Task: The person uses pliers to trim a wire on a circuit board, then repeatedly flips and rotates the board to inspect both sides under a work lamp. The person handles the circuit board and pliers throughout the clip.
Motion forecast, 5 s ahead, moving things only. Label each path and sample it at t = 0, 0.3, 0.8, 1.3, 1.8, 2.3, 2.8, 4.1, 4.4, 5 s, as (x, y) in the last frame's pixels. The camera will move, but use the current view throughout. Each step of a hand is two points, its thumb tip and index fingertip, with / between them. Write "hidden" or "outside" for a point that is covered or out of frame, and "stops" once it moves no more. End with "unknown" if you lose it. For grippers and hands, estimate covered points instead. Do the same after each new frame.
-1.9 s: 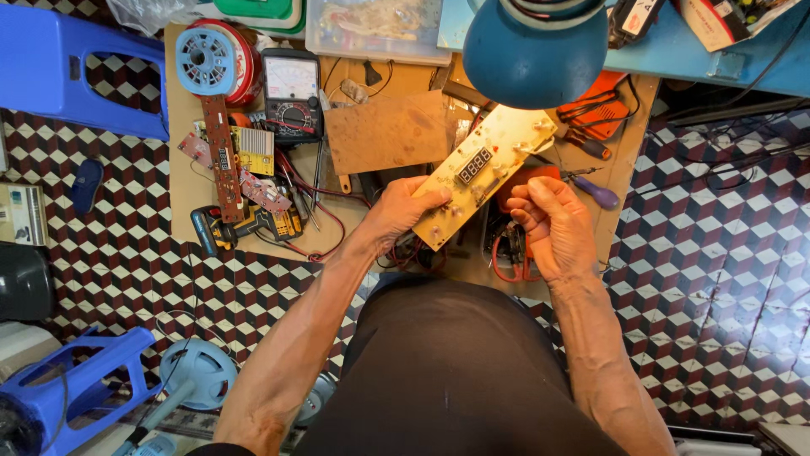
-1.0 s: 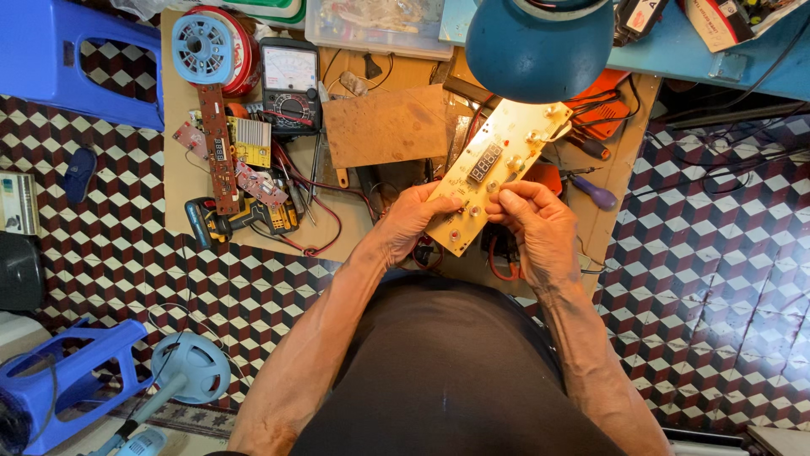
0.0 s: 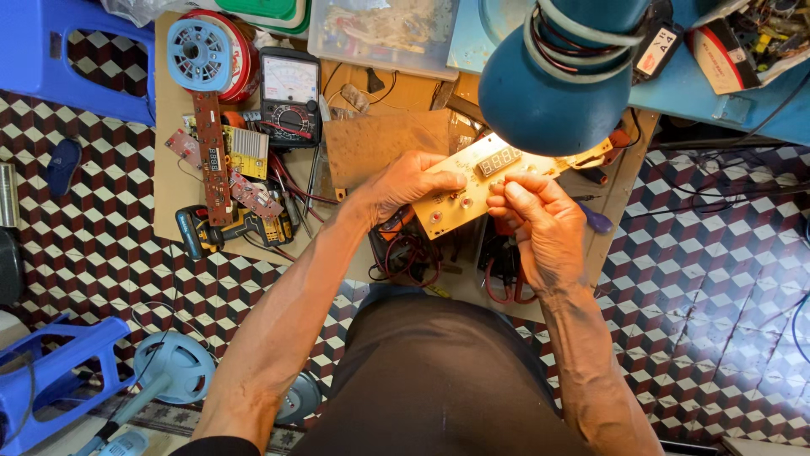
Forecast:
left hand: (461, 181)/(469, 183) (465, 166)/(469, 168) (469, 160)/(477, 160) (468, 162)/(469, 167) (468, 165)/(469, 168) (466, 166)/(471, 167) (464, 168)/(470, 167) (464, 176)/(464, 173) (468, 180)/(477, 178) (460, 186)/(467, 186)
right hand: (516, 188)/(511, 179) (517, 176)/(510, 168) (518, 173)/(512, 163) (519, 173)/(512, 163) (520, 171)/(513, 163) (518, 175)/(511, 165) (518, 176)/(511, 165) (517, 182)/(512, 170) (507, 194)/(502, 186) (516, 198)/(512, 189)

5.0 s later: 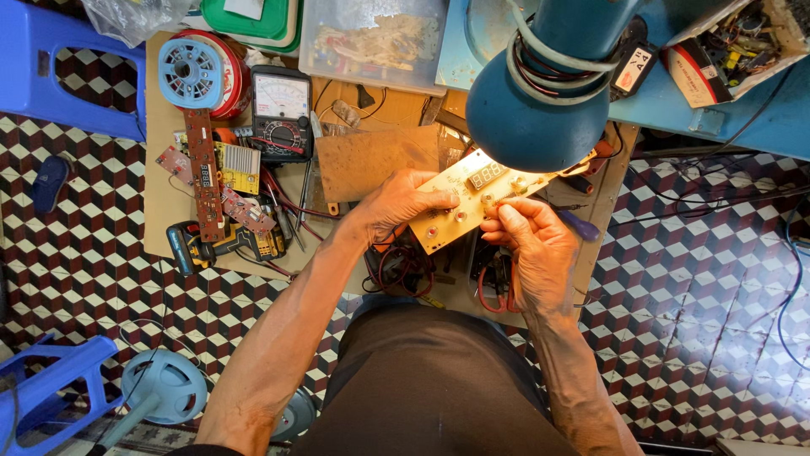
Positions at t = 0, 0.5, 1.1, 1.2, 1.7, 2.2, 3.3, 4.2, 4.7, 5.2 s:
left hand: (454, 200)/(460, 199) (457, 200)/(465, 200) (457, 205)/(465, 204) (456, 205)/(464, 204) (456, 205)/(464, 204) (457, 204)/(465, 202) (461, 199)/(465, 202) (462, 201)/(461, 206) (466, 200)/(468, 200) (473, 203)/(471, 199)
right hand: (508, 211)/(504, 202) (503, 208)/(501, 202) (491, 205)/(492, 198) (492, 205)/(495, 198) (496, 205)/(493, 200) (513, 202)/(504, 195) (512, 206)/(505, 200) (516, 206)/(510, 201) (503, 207)/(500, 200) (507, 205)/(503, 199)

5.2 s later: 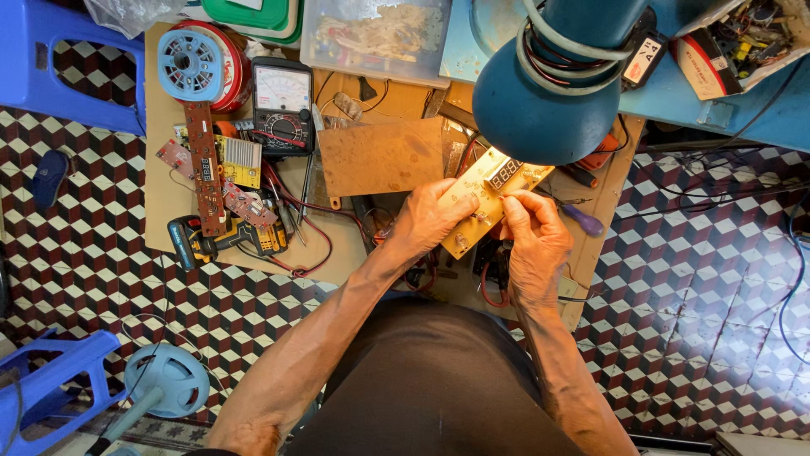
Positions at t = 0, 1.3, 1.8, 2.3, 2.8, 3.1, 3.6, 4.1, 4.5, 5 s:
yellow circuit board with digit display: (511, 179) (501, 178) (498, 180) (499, 181) (498, 181) (497, 181) (499, 179) (449, 175) (384, 149) (383, 150)
left hand: (474, 200)/(473, 196) (470, 207)/(473, 199) (471, 209)/(471, 209) (474, 211)/(475, 208) (476, 213)/(477, 210) (480, 214)/(479, 212) (482, 222)/(487, 211) (445, 230)/(446, 211) (395, 201)/(396, 175) (386, 198)/(397, 182)
right hand: (509, 202)/(506, 196) (491, 202)/(490, 197) (489, 203)/(490, 201) (491, 203)/(494, 201) (492, 205)/(491, 202) (495, 204)/(496, 200) (496, 205)/(497, 199) (450, 210)/(454, 200) (392, 180)/(397, 171) (385, 183)/(387, 173)

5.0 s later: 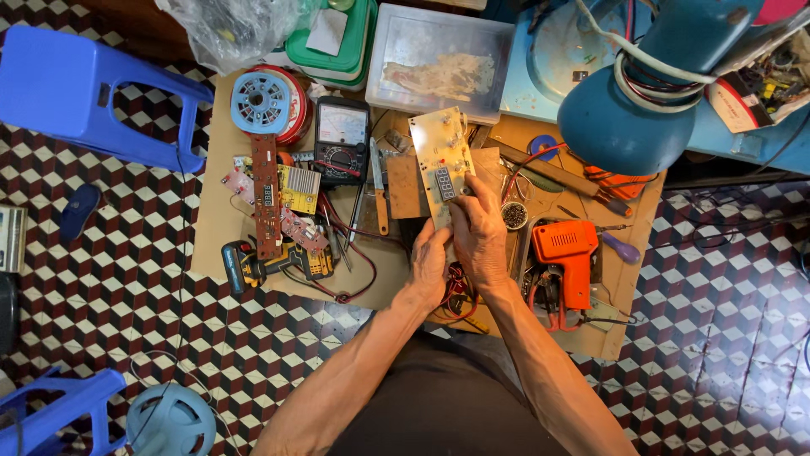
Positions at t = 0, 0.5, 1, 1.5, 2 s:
left hand: (447, 224)/(454, 210) (449, 225)/(455, 224) (429, 247)/(430, 234) (436, 228)/(446, 210) (438, 231)/(445, 210)

